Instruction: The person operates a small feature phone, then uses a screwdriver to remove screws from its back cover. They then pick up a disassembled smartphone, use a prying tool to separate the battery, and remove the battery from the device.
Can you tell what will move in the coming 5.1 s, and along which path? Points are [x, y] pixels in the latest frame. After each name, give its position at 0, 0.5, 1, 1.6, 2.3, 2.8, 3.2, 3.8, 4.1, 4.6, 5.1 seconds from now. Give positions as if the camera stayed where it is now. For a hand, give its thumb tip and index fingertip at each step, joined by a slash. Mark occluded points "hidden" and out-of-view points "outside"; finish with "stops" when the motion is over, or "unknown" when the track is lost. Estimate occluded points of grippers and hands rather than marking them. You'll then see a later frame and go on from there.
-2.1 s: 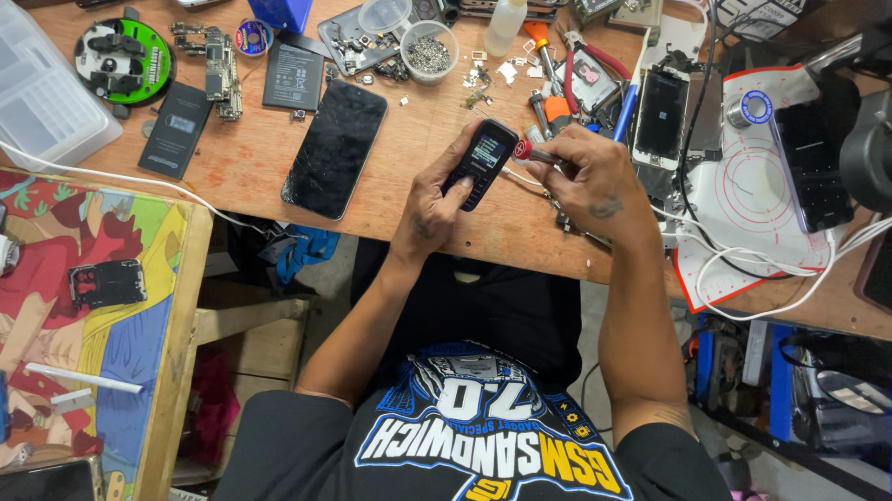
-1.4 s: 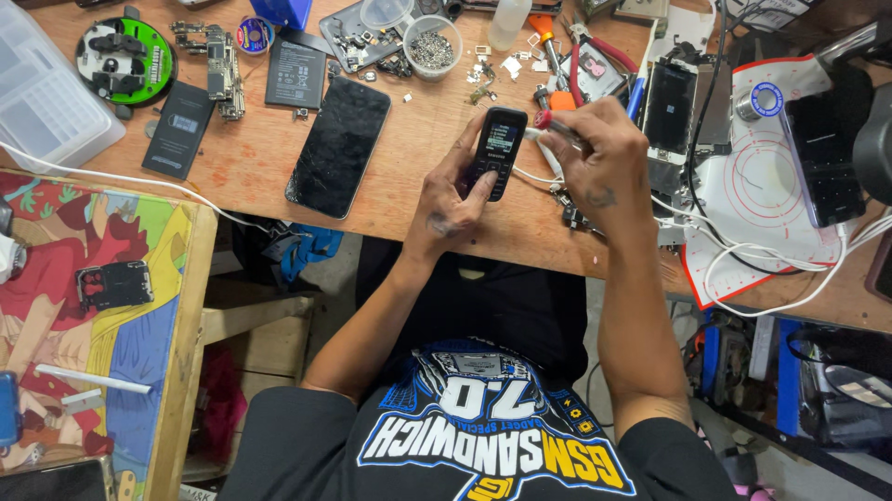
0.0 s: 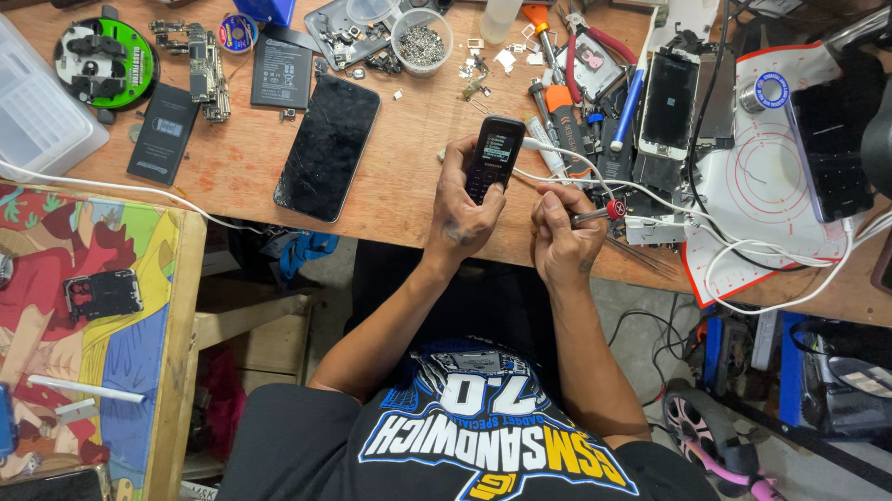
small black feature phone: [493, 160] [496, 161] [496, 161] [502, 162] [615, 212] [825, 252] [779, 204] [754, 193] [768, 191] stops
red-capped precision screwdriver: [594, 214] [595, 214] [595, 212] [599, 213] [616, 264] [807, 301] [780, 243] [763, 229] [798, 227] [543, 184] [458, 177]
left hand: [500, 184]/[489, 143] [502, 187]/[491, 144] [503, 187]/[491, 143] [509, 187]/[496, 142] [596, 236]/[602, 189] [562, 225]/[579, 206] [549, 229]/[565, 215] [551, 231]/[568, 218] [556, 225]/[571, 214] [421, 193]/[405, 157] [365, 170]/[307, 123]
right hand: [548, 197]/[542, 188] [547, 198]/[541, 188] [546, 198]/[540, 187] [549, 197]/[544, 189] [573, 252]/[581, 241] [765, 284]/[758, 289] [746, 241]/[741, 249] [739, 226]/[744, 248] [766, 219]/[769, 233] [527, 188]/[524, 185] [449, 182]/[453, 179]

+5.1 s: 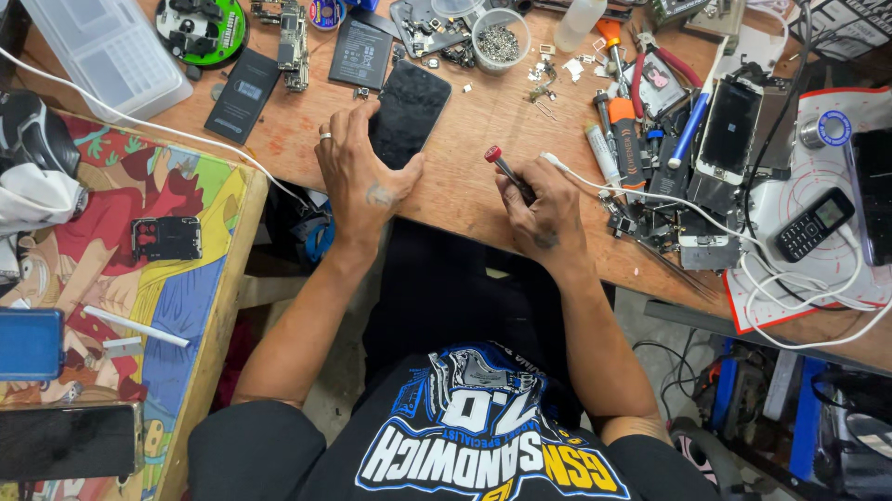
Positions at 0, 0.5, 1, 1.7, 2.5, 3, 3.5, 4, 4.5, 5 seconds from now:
red-capped precision screwdriver: [510, 174] [500, 191] [516, 191] [521, 193] [545, 134] [548, 129] [559, 125] [555, 124] [560, 155] [560, 152]
smartphone with cracked screen and white battery: [403, 122] [443, 143] [474, 138] [477, 144] [469, 141] [444, 138] [435, 138] [445, 140] [450, 122] [462, 135]
left hand: [420, 157]/[374, 104] [464, 166]/[418, 138] [489, 163]/[447, 143] [491, 168]/[450, 144] [480, 165]/[443, 142] [425, 146]/[445, 131] [397, 148]/[448, 133] [407, 143]/[458, 131] [414, 127]/[467, 114] [426, 139]/[477, 132]
right hand: [501, 177]/[505, 175] [482, 199]/[484, 185] [480, 205]/[471, 189] [486, 201]/[476, 200] [504, 153]/[516, 135] [520, 149]/[529, 134] [541, 146]/[552, 134] [542, 138]/[549, 131] [560, 166]/[565, 157] [552, 149]/[568, 148]

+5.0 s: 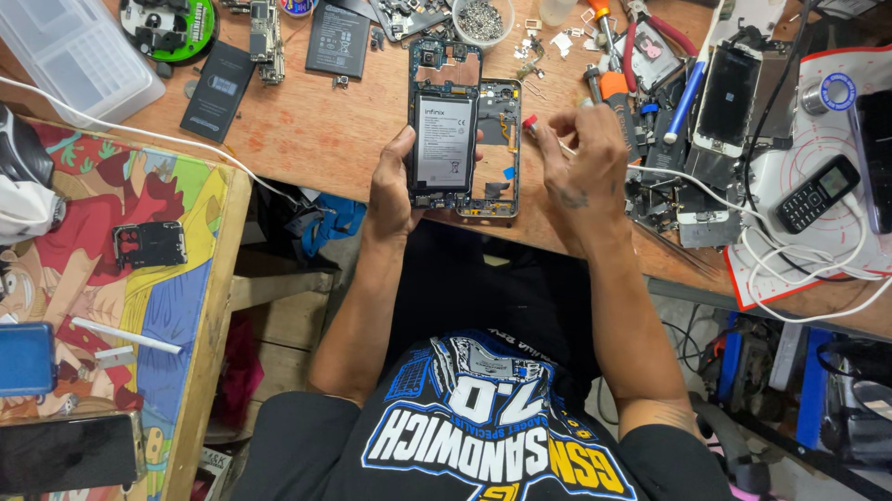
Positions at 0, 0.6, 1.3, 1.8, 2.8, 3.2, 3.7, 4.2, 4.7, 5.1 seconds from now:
red-capped precision screwdriver: [546, 136] hidden hidden hidden hidden hidden [547, 159] stops
left hand: [406, 130]/[460, 119] [410, 133]/[462, 123] [412, 131]/[462, 121] [416, 136]/[463, 125] [419, 129]/[464, 128] [411, 136]/[460, 125] [399, 135]/[447, 120] [389, 137]/[446, 122] [395, 137]/[443, 122] [408, 132]/[459, 123]
right hand: [540, 133]/[556, 130] [476, 102]/[480, 101] [470, 103]/[478, 96] [471, 105]/[479, 101] [476, 104]/[488, 99] [476, 107]/[491, 106] [439, 190]/[442, 176] [433, 194]/[434, 181] [433, 198]/[439, 181] [441, 193]/[441, 165]

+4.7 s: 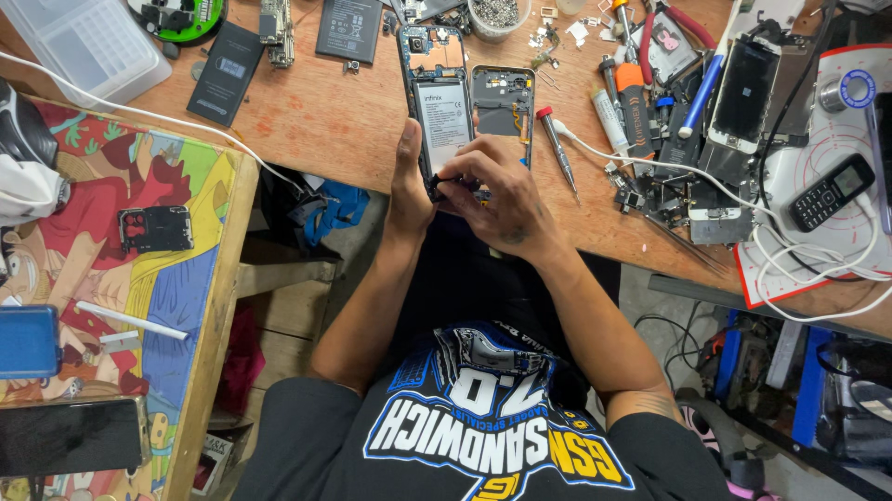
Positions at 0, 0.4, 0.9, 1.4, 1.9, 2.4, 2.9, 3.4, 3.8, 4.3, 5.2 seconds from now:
smartphone with cracked screen and white battery: [439, 111] [449, 102] [457, 98] [464, 96] [461, 91] [456, 89] [457, 90] [469, 93] [469, 93] [471, 92] [439, 91]
left hand: [406, 125]/[454, 111] [420, 119]/[470, 113] [427, 111]/[478, 105] [432, 100]/[483, 103] [426, 97]/[478, 98] [421, 95]/[474, 93] [424, 95]/[478, 94] [431, 94]/[488, 101] [432, 94]/[490, 99] [432, 94]/[483, 87] [391, 92]/[464, 78]
right hand: [443, 188]/[450, 171] [451, 183]/[452, 155] [456, 175]/[461, 163] [468, 166]/[472, 161] [472, 166]/[475, 166] [476, 171]/[478, 174] [483, 169]/[489, 174] [493, 163]/[499, 167] [496, 164]/[502, 167] [510, 166]/[518, 165] [513, 167]/[517, 155]

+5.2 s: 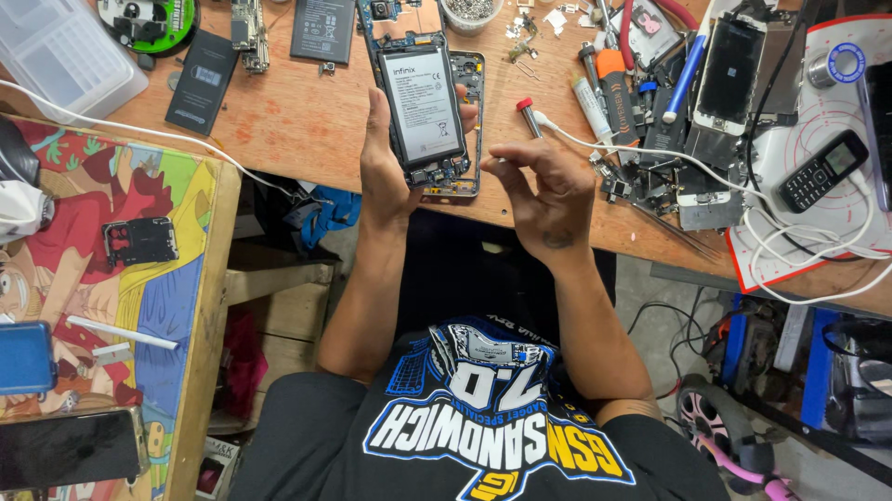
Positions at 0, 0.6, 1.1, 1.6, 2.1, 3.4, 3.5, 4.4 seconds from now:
smartphone with cracked screen and white battery: [415, 90] [413, 98] [397, 98] [409, 109] [425, 118] [408, 122] stops
orange and black prying tool: [616, 93] [616, 93] [616, 93] [616, 93] [617, 84] [507, 205] [506, 205] [492, 216]
tiny black phone component: [488, 163] [513, 159] [519, 183] stops
left hand: [367, 94]/[440, 76] [362, 101]/[433, 81] [359, 103]/[415, 80] [386, 113]/[429, 93] [397, 125]/[447, 102] [367, 131]/[434, 107] [365, 130]/[434, 103] [365, 130]/[424, 93]
right hand: [494, 163]/[497, 151] [513, 160]/[516, 145] [554, 157]/[543, 128] [625, 113]/[642, 90] [612, 106]/[641, 85] [475, 205]/[487, 182] [474, 205]/[485, 185] [457, 206]/[478, 188]

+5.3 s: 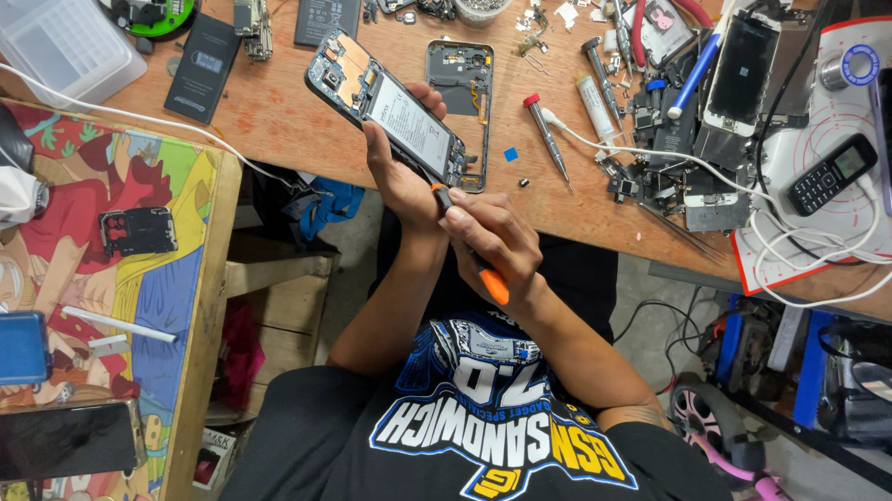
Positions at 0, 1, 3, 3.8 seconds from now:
smartphone with cracked screen and white battery: [392, 110] [392, 107] [428, 106] [444, 116]
orange and black prying tool: [470, 244] [467, 244] [551, 81] [551, 81]
left hand: [359, 131]/[399, 85] [359, 128]/[404, 84] [422, 137]/[408, 62] [455, 170]/[422, 71]
right hand: [444, 218]/[454, 212] [440, 218]/[448, 211] outside [562, 159]/[549, 111]

